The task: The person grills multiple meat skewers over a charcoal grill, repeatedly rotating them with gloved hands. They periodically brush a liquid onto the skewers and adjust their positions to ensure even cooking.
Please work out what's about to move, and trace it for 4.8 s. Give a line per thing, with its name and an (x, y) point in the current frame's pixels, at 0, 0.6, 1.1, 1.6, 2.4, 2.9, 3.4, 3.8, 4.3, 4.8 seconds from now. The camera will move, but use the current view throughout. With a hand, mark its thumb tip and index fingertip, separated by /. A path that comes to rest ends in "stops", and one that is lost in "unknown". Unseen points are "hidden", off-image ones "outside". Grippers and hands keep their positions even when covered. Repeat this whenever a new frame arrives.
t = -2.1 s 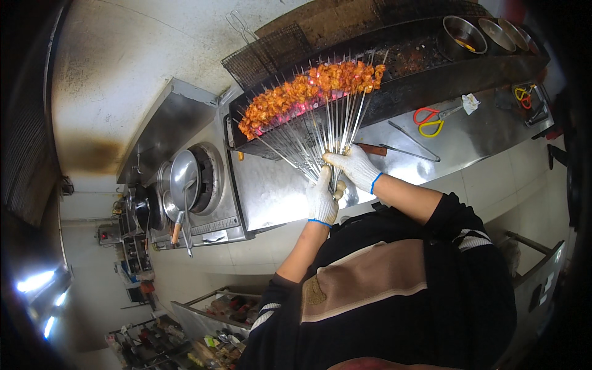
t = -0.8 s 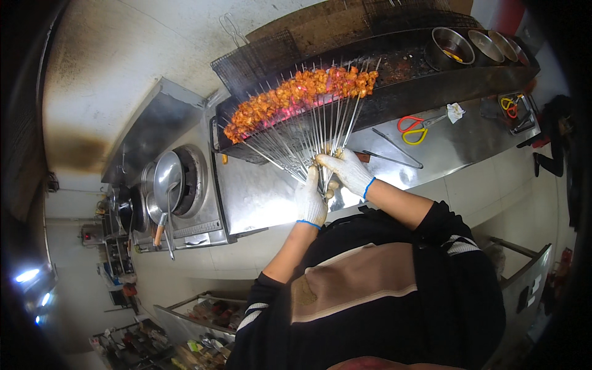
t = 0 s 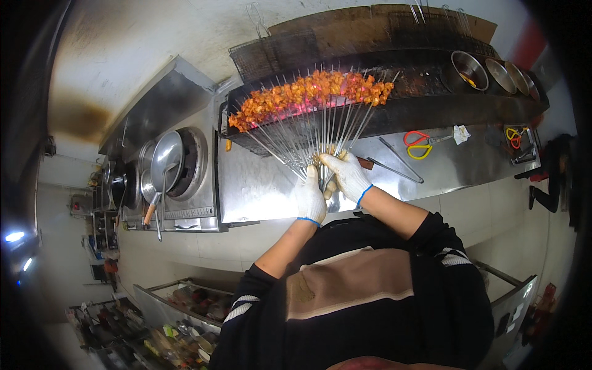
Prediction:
bunch of meat skewers: (311, 107) (295, 110) (297, 108) (298, 109) (310, 105) (319, 102) (314, 105) (312, 107) (304, 107) (296, 112)
left hand: (312, 166)/(321, 166) (300, 165)/(309, 163) (303, 166)/(311, 161) (304, 166)/(311, 162) (318, 166)/(323, 162) (314, 162)/(328, 162) (313, 162)/(328, 165) (317, 163)/(327, 165) (302, 162)/(310, 167) (320, 177)/(329, 185)
right hand: (324, 156)/(320, 155) (316, 153)/(311, 152) (319, 153)/(315, 154) (319, 153)/(315, 156) (326, 153)/(322, 151) (332, 152)/(328, 149) (329, 153)/(323, 148) (327, 151)/(323, 146) (310, 149)/(307, 144) (317, 160)/(312, 157)

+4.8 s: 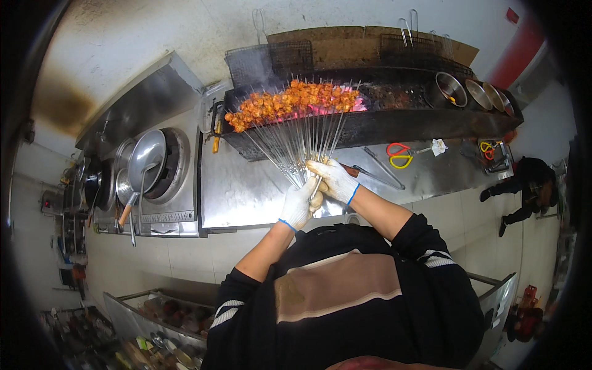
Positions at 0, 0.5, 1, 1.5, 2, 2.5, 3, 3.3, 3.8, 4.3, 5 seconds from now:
bunch of meat skewers: (294, 116) (294, 108) (321, 106) (319, 106) (317, 107) (325, 106) (333, 72) (304, 90) (293, 109) (297, 106) (306, 107)
left hand: (313, 179)/(321, 187) (311, 163)/(322, 167) (325, 171)/(331, 180) (327, 170)/(294, 150) (316, 180)/(289, 160) (313, 179)/(291, 160) (350, 165)/(356, 154) (355, 166)/(354, 149) (322, 162)/(333, 161) (311, 155)/(312, 164) (306, 161)/(315, 164)
right hand: (310, 164)/(305, 160) (312, 151)/(308, 152) (322, 166)/(313, 165) (316, 167)/(309, 167) (312, 164)/(302, 163) (313, 161)/(303, 159) (333, 158)/(351, 138) (333, 161)/(345, 134) (316, 159)/(336, 136) (331, 129)/(325, 130) (321, 133)/(321, 140)

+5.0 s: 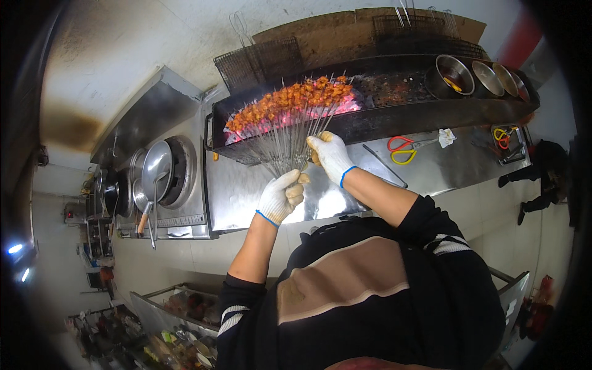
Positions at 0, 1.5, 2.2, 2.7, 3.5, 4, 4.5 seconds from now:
right hand: (309, 139)/(310, 145) (311, 148)/(309, 148) (303, 155)/(303, 153) (307, 151)/(307, 151) (312, 150)/(313, 151) (316, 149)/(314, 151) (305, 159)/(299, 154)

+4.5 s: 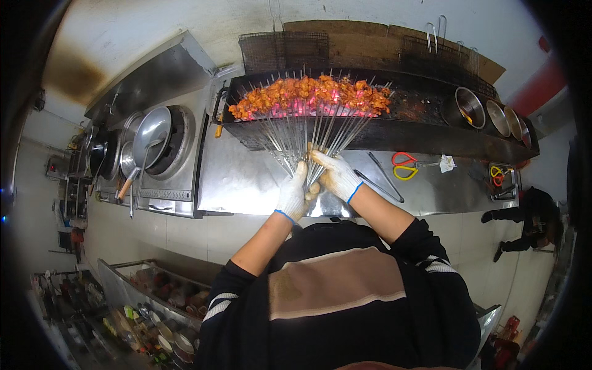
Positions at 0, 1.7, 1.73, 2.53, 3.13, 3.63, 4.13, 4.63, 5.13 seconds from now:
bunch of meat skewers: (309, 106) (329, 108) (329, 108) (329, 109) (329, 110) (329, 111) (316, 105) (307, 102) (316, 103)
left hand: (303, 164)/(314, 167) (311, 162)/(318, 164) (311, 162)/(318, 163) (322, 169)/(326, 169) (320, 167)/(326, 164) (324, 167)/(328, 163) (312, 161)/(322, 165) (298, 157)/(312, 162) (303, 162)/(314, 166)
right hand: (315, 153)/(309, 147) (326, 154)/(325, 149) (327, 153)/(325, 148) (331, 155)/(329, 151) (338, 156)/(334, 152) (334, 155)/(332, 151) (357, 158)/(353, 153) (377, 150)/(372, 146) (353, 152)/(344, 149)

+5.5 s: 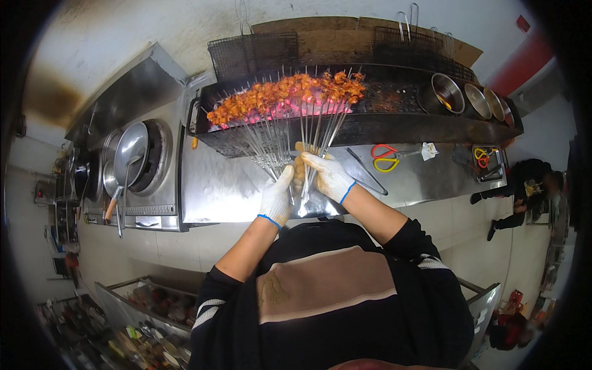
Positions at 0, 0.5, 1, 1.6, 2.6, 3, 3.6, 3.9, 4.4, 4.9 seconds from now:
bunch of meat skewers: (286, 105) (285, 107) (289, 108) (283, 110) (286, 112) (288, 111) (293, 112) (295, 108) (254, 102) (265, 116)
left hand: (289, 167)/(295, 165) (295, 171)/(302, 174) (295, 170)/(303, 172) (287, 171)/(301, 175) (290, 163)/(301, 169) (291, 166)/(298, 176) (273, 191)/(250, 174) (268, 180)/(251, 165) (272, 178)/(288, 179) (277, 162)/(282, 183)
right hand: (306, 154)/(299, 149) (300, 150)/(295, 153) (304, 148)/(301, 150) (298, 156)/(294, 150) (298, 146)/(293, 146) (288, 156)/(281, 163) (264, 177)/(260, 168) (259, 167)/(256, 171) (266, 204)/(287, 165) (284, 216)/(290, 168)

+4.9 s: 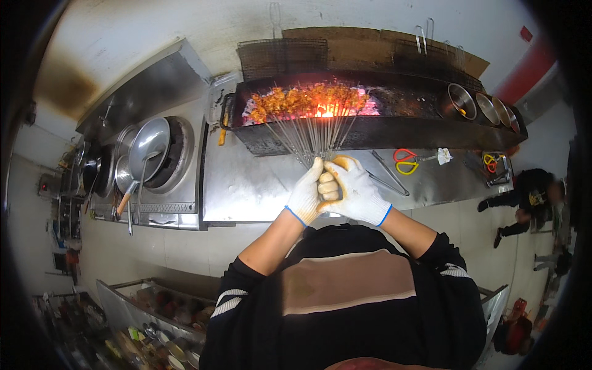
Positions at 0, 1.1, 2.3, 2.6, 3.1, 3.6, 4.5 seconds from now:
bunch of meat skewers: (308, 112) (307, 109) (303, 109) (305, 109) (311, 110) (314, 105) (316, 102)
left hand: (316, 157)/(322, 176) (302, 160)/(306, 173) (307, 168)/(324, 177) (302, 167)/(319, 178) (299, 171)/(321, 184) (308, 167)/(319, 171) (325, 160)/(337, 161)
right hand: (322, 210)/(330, 163) (318, 138)/(315, 146) (311, 159)/(307, 159) (308, 161)/(304, 160) (308, 164)/(305, 160) (311, 152)/(306, 149) (339, 194)/(343, 158)

